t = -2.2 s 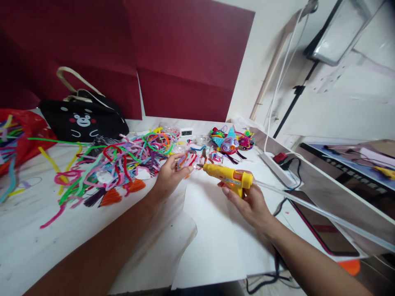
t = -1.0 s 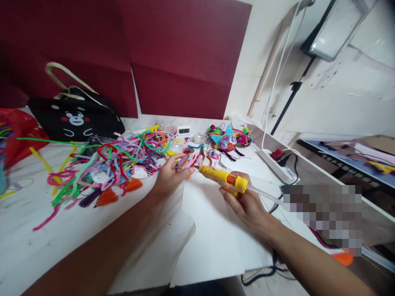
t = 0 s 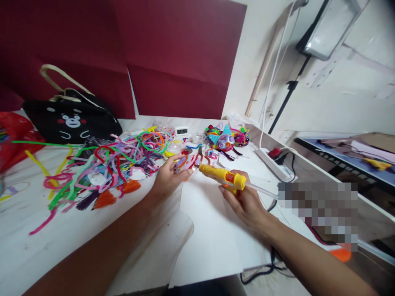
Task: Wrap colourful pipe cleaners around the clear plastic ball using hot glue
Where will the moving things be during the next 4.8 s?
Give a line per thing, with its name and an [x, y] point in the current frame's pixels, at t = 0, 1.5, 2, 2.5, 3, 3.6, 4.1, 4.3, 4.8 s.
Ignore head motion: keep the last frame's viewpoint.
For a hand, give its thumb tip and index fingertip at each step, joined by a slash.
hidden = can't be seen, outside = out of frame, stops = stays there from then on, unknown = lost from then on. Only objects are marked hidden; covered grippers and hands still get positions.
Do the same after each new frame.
yellow hot glue gun: [226, 178] [225, 181] [228, 177] [230, 175] [231, 175] [222, 183] [220, 189] stops
right hand: [223, 189]/[220, 186] [222, 192]/[220, 188] [225, 188]/[225, 184] [225, 186]/[226, 186] [223, 185]/[225, 183] [215, 186]/[221, 189] [207, 171]/[203, 167] [197, 166]/[196, 167] [205, 156]/[205, 163]

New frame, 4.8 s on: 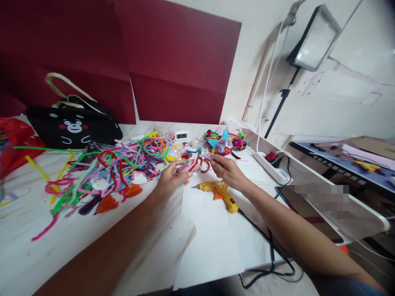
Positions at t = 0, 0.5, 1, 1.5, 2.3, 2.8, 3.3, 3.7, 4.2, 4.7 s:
clear plastic ball wrapped in pipe cleaners: [188, 168] [188, 170] [190, 171] [190, 173] [190, 175] [190, 175] [191, 174] [193, 175] [197, 177] [201, 179]
left hand: [194, 173]/[188, 164] [197, 175]/[190, 164] [198, 177]/[191, 165] [199, 179]/[192, 166] [200, 180]/[194, 168] [196, 180]/[193, 167] [197, 181]/[194, 167] [198, 182]/[196, 166] [200, 184]/[199, 168] [199, 187]/[200, 170]
right hand: [206, 160]/[206, 167] [204, 168]/[207, 173] [202, 173]/[206, 176] [201, 175]/[206, 176] [204, 176]/[205, 177] [203, 177]/[204, 178] [203, 175]/[208, 176] [203, 178]/[210, 175] [207, 181]/[213, 175] [211, 183]/[215, 175]

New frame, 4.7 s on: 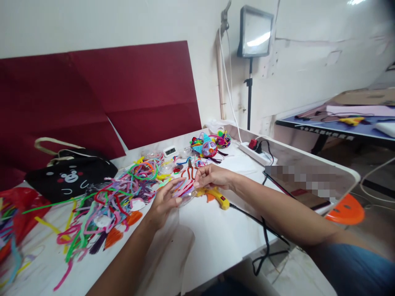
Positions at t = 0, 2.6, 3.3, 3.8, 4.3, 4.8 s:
left hand: [183, 198]/[185, 182] [173, 209]/[184, 186] stops

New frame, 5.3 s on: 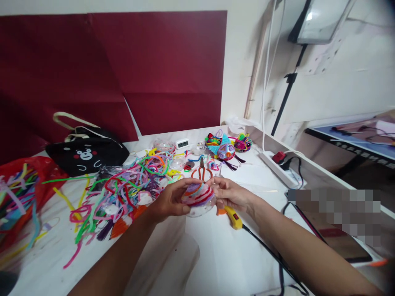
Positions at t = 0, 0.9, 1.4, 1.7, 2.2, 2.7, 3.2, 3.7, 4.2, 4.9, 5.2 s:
clear plastic ball wrapped in pipe cleaners: [199, 198] [203, 188] [204, 185] [205, 184] [205, 182] [203, 183] [203, 183] [202, 184] [201, 185] stops
left hand: [189, 214]/[201, 184] [195, 201]/[204, 177] [197, 197]/[205, 174] [198, 195]/[207, 173] [197, 190]/[207, 170] [195, 189]/[205, 168] [191, 191]/[205, 169] [191, 191]/[203, 170] [189, 191]/[199, 170] [189, 193]/[200, 170] [194, 194]/[203, 171]
right hand: [212, 193]/[207, 188] [216, 184]/[210, 181] [217, 182]/[209, 177] [217, 181]/[208, 175] [217, 181]/[208, 174] [216, 180]/[209, 174] [218, 183]/[209, 174] [219, 183]/[210, 174] [217, 181]/[210, 174] [216, 183]/[209, 176] [217, 186]/[210, 177]

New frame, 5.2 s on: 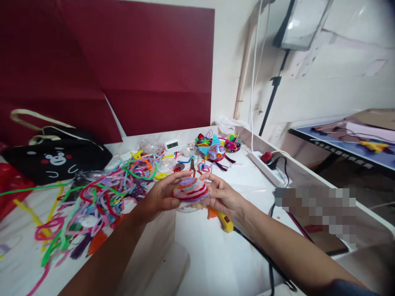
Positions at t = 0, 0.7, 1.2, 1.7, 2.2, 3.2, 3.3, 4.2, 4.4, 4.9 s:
clear plastic ball wrapped in pipe cleaners: [191, 193] [192, 188] [194, 184] [196, 178] [196, 178] [202, 169] [202, 170] [175, 175] [173, 179] [176, 183]
left hand: [182, 202]/[192, 175] [183, 197]/[191, 174] [183, 193]/[188, 173] [186, 185]/[186, 175] [186, 184]/[186, 174] [194, 182]/[190, 170] [199, 184]/[194, 177] [186, 179]/[175, 183] [184, 184]/[174, 186] [178, 186]/[171, 190]
right hand: [207, 191]/[200, 181] [206, 184]/[202, 179] [205, 183]/[206, 174] [208, 179]/[210, 171] [208, 179]/[211, 171] [216, 171]/[220, 166] [215, 170]/[221, 165] [177, 186]/[197, 173] [175, 188]/[192, 177] [174, 196]/[185, 174]

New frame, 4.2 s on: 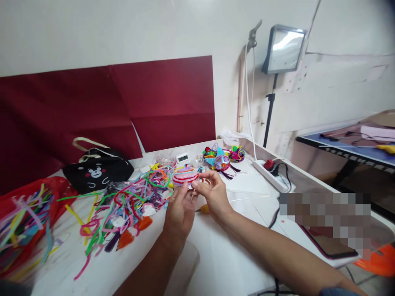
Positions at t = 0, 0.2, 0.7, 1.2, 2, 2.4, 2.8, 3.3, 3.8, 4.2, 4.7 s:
yellow hot glue gun: [206, 210] [206, 210] [206, 210] [206, 210] [206, 210] [206, 210] [206, 210] [218, 211] [221, 211] [218, 210] [212, 178]
clear plastic ball wrapped in pipe cleaners: [186, 178] [184, 181] [186, 185] [192, 185] [189, 197] [185, 203] [184, 203] [178, 198] [176, 198] [173, 195] [172, 195]
left hand: [194, 181]/[186, 185] [192, 184]/[185, 187] [188, 187]/[183, 191] [185, 187]/[182, 195] [192, 202]/[192, 188] [190, 211]/[191, 195] [189, 210]/[189, 196] [184, 202]/[181, 190] [182, 201]/[179, 189] [178, 197]/[174, 187] [177, 198]/[173, 187]
right hand: [187, 185]/[203, 177] [186, 187]/[199, 181] [185, 194]/[193, 179] [191, 192]/[200, 177] [186, 207]/[195, 189] [184, 212]/[193, 195] [183, 206]/[191, 196] [223, 217]/[225, 214] [226, 220]/[228, 215] [224, 220]/[229, 218] [214, 192]/[220, 185]

